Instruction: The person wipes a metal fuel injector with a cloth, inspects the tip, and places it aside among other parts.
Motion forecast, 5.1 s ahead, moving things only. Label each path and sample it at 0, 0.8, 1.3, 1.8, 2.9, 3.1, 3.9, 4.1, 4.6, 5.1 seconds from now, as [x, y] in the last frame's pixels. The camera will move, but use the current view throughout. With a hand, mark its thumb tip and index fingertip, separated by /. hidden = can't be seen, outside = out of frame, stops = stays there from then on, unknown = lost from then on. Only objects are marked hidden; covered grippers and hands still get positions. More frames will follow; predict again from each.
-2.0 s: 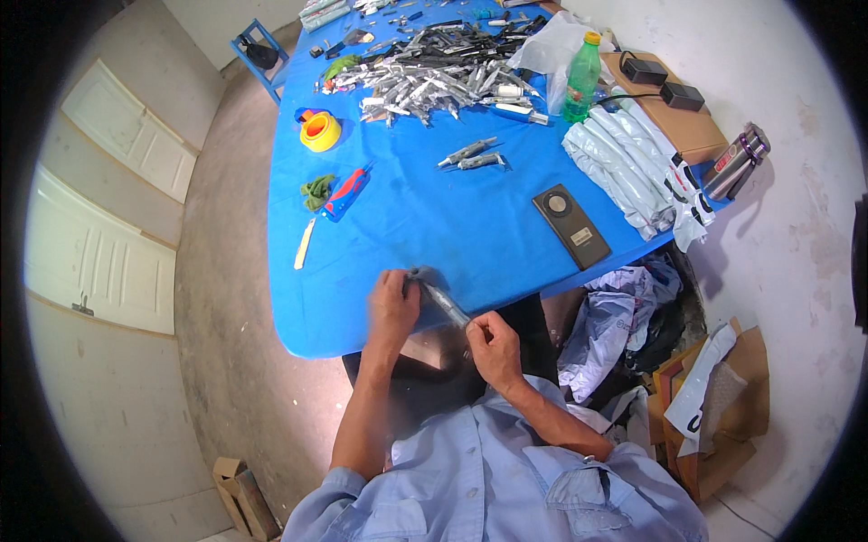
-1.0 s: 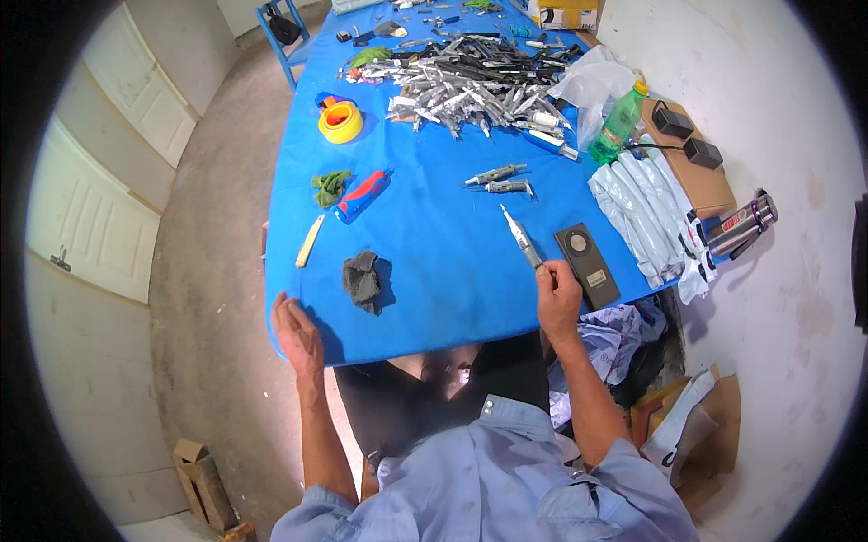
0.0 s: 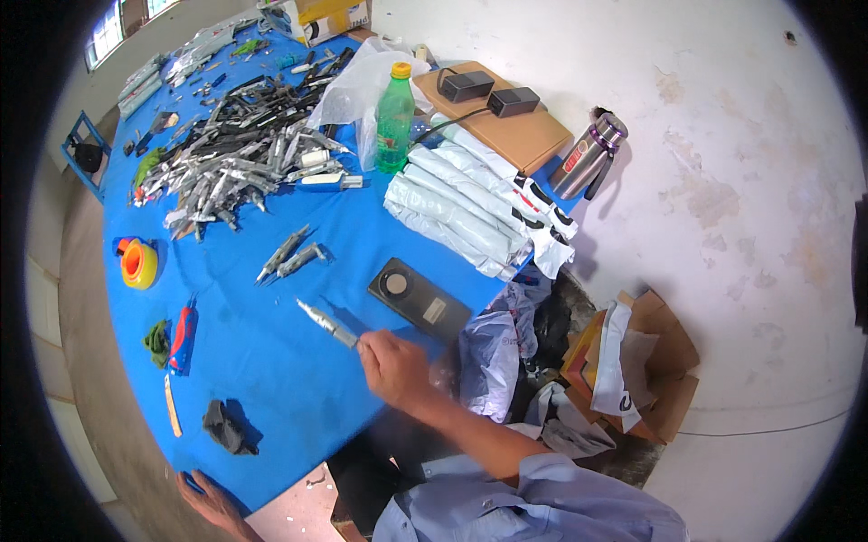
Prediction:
silver metal injector with pointed tip: [328, 324] [319, 325] [308, 318] [301, 309] [302, 319] [313, 327] [330, 322] [339, 363] [332, 403] [327, 399]
dark gray cloth: [226, 427] [226, 427] [226, 427] [226, 427] [226, 427] [226, 427] [226, 427] [226, 427] [226, 418] [350, 416]
left hand: [193, 473]/[179, 474] [184, 464]/[173, 463] [184, 436]/[172, 421] [340, 413]/[320, 393] [334, 411]/[318, 386] [343, 416]/[329, 390] [339, 422]/[335, 412] [294, 436]/[287, 426] [238, 426]/[218, 412] [348, 430]/[344, 419]
right hand: [362, 345]/[366, 345] [346, 346]/[355, 346] [340, 337]/[346, 334] [321, 335]/[327, 331] [329, 332]/[328, 330] [348, 341]/[352, 345] [366, 351]/[368, 349] [371, 391]/[373, 387] [363, 426]/[366, 423] [366, 429]/[369, 426]

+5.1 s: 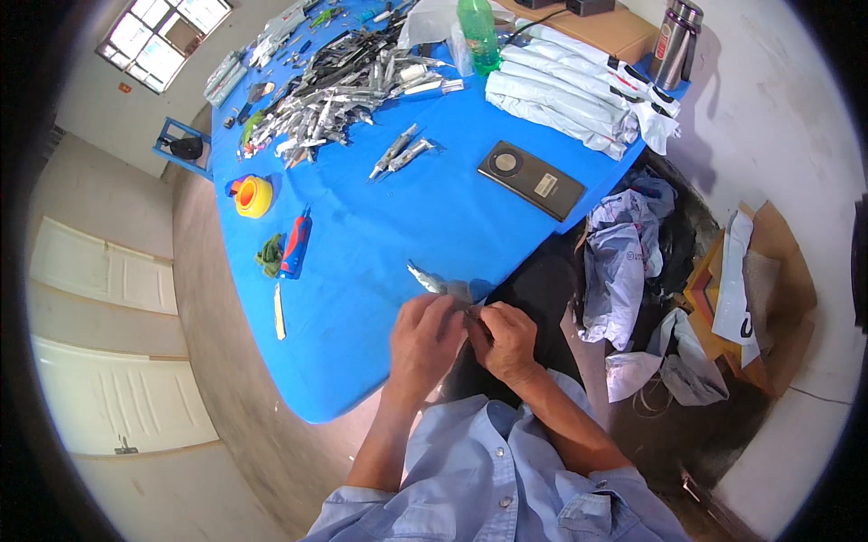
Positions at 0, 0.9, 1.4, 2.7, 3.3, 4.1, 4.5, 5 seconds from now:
silver metal injector with pointed tip: [435, 283] [439, 293] [460, 306] [454, 308] [430, 296] [438, 301] [428, 296] [434, 303]
dark gray cloth: [457, 298] [445, 295] [440, 295] [438, 298] [453, 301] [408, 293] [456, 304] [404, 290]
left hand: [453, 314]/[449, 298] [441, 299]/[438, 292] [430, 281]/[426, 278] [430, 292]/[424, 288] [446, 310]/[444, 302] [403, 289]/[399, 283] [449, 313]/[448, 306] [398, 287]/[395, 282]
right hand: [474, 318]/[477, 313] [476, 320]/[480, 319] [477, 317]/[478, 314] [463, 324]/[461, 329] [462, 319]/[464, 325] stops

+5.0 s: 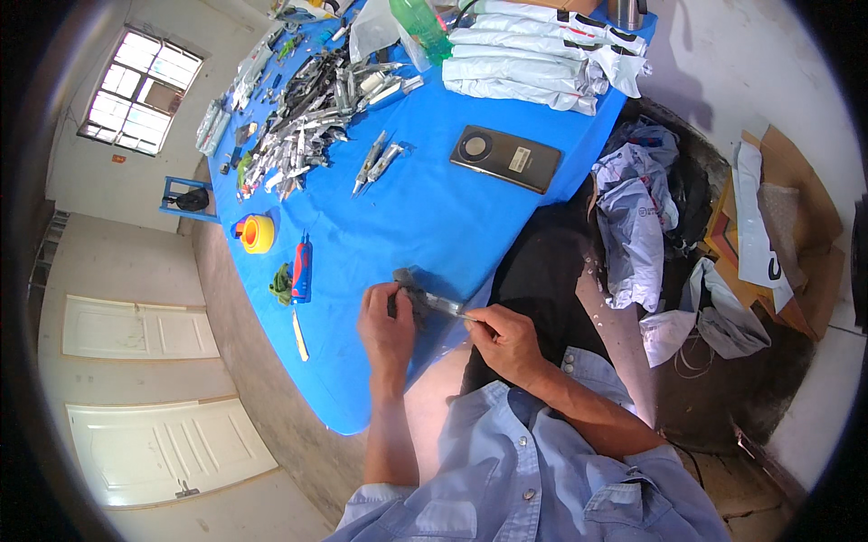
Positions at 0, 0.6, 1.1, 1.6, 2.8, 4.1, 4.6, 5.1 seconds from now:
dark gray cloth: [406, 294] [455, 299] [412, 292] [419, 296] [401, 287] [407, 307] [421, 291] [398, 288]
left hand: [399, 292]/[395, 289] [450, 310]/[447, 302] [410, 290]/[405, 287] [417, 300]/[412, 293] [385, 285]/[381, 280] [391, 300]/[387, 295] [406, 277]/[403, 270] [384, 279]/[380, 272]
right hand: [470, 324]/[470, 316] [475, 321]/[475, 315] [472, 319]/[474, 314] [476, 318]/[476, 315] [472, 320]/[472, 314] [465, 319]/[466, 316] [451, 308]/[450, 318] [449, 303]/[448, 303]

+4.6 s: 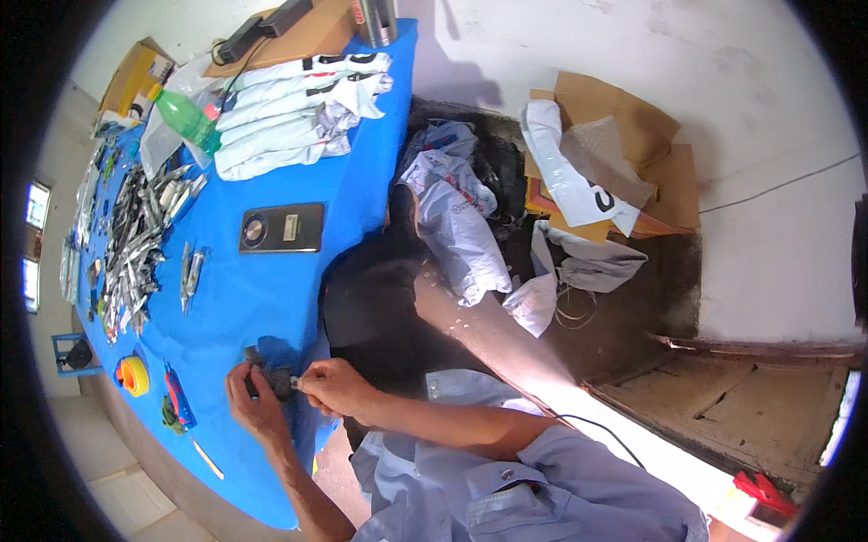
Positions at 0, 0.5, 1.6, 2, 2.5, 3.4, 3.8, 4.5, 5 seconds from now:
silver metal injector with pointed tip: [292, 383] [285, 380] [276, 378] [264, 370] [279, 373] [278, 369] [272, 368] [265, 356] [279, 366]
dark gray cloth: [270, 377] [253, 382] [246, 379] [285, 382] [258, 367] [264, 371] [249, 362] [280, 371] [257, 359]
left hand: [252, 370]/[247, 365] [237, 379]/[232, 374] [228, 379]/[225, 375] [277, 384]/[270, 380] [241, 361]/[238, 359] [256, 367]/[250, 364] [237, 353]/[234, 353] [269, 365]/[263, 363] [240, 349]/[238, 348]
right hand: [298, 382]/[304, 391] [293, 380]/[294, 379] [294, 383]/[292, 374] [309, 382]/[304, 372] [305, 377]/[311, 376] [308, 377]/[313, 380] stops

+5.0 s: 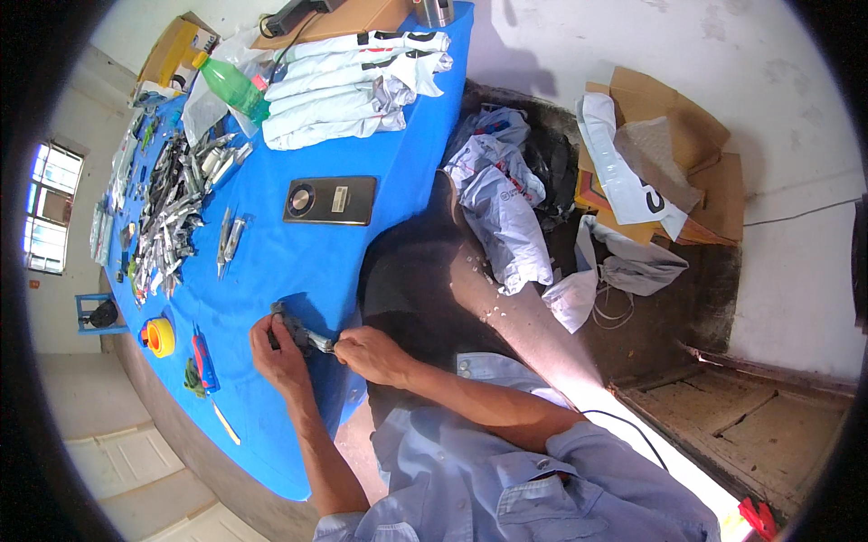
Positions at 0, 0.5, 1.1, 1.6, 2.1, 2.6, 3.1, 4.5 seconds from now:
silver metal injector with pointed tip: [313, 339] [294, 328] [309, 330] [318, 327] [335, 333] [336, 323] [355, 315] [328, 304]
dark gray cloth: [290, 331] [314, 347] [285, 327] [299, 338] [308, 327] [290, 310] [330, 310] [328, 308]
left hand: [274, 319]/[272, 318] [298, 340]/[293, 338] [276, 319]/[273, 319] [288, 337]/[286, 337] [301, 323]/[296, 320] [284, 304]/[279, 302] [333, 316]/[321, 309] [335, 322]/[324, 314]
right hand: [336, 350]/[346, 360] [330, 344]/[339, 357] [333, 343]/[340, 355] [349, 337]/[358, 349] [355, 341]/[365, 351] [371, 334]/[376, 348] [371, 320]/[376, 336] [367, 334]/[371, 342]

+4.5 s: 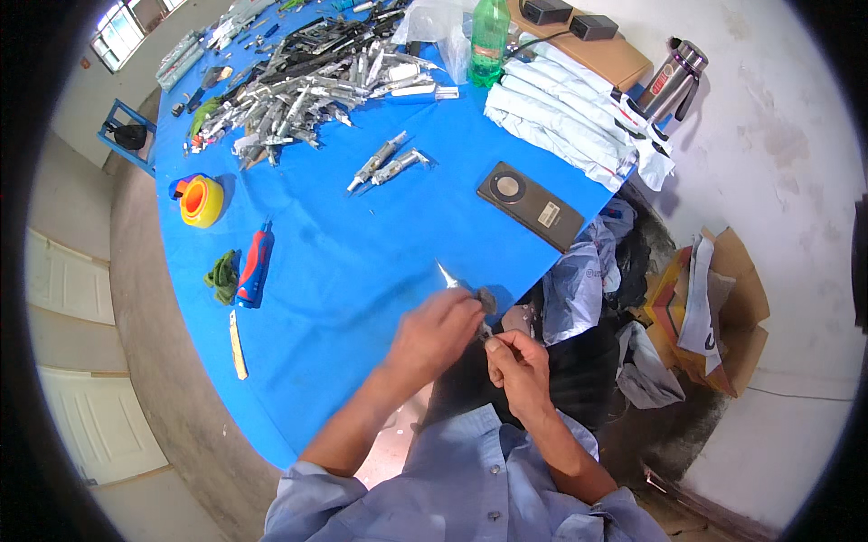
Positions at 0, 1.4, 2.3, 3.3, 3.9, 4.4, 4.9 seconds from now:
silver metal injector with pointed tip: [460, 293] [472, 327] [471, 324] [473, 315] [464, 308] [458, 299] [459, 311]
dark gray cloth: [481, 302] [470, 301] [471, 300] [479, 305] [460, 291] [476, 302] [430, 285]
left hand: [476, 318]/[478, 307] [465, 316]/[467, 306] [462, 314]/[465, 303] [467, 317]/[471, 305] [453, 299]/[455, 288] [464, 313]/[466, 302] [426, 277]/[424, 269]
right hand: [488, 342]/[486, 351] [484, 344]/[481, 348] [486, 343]/[482, 349] [499, 333]/[497, 348] [485, 340]/[491, 326] [486, 340]/[490, 329] [486, 345]/[490, 335]

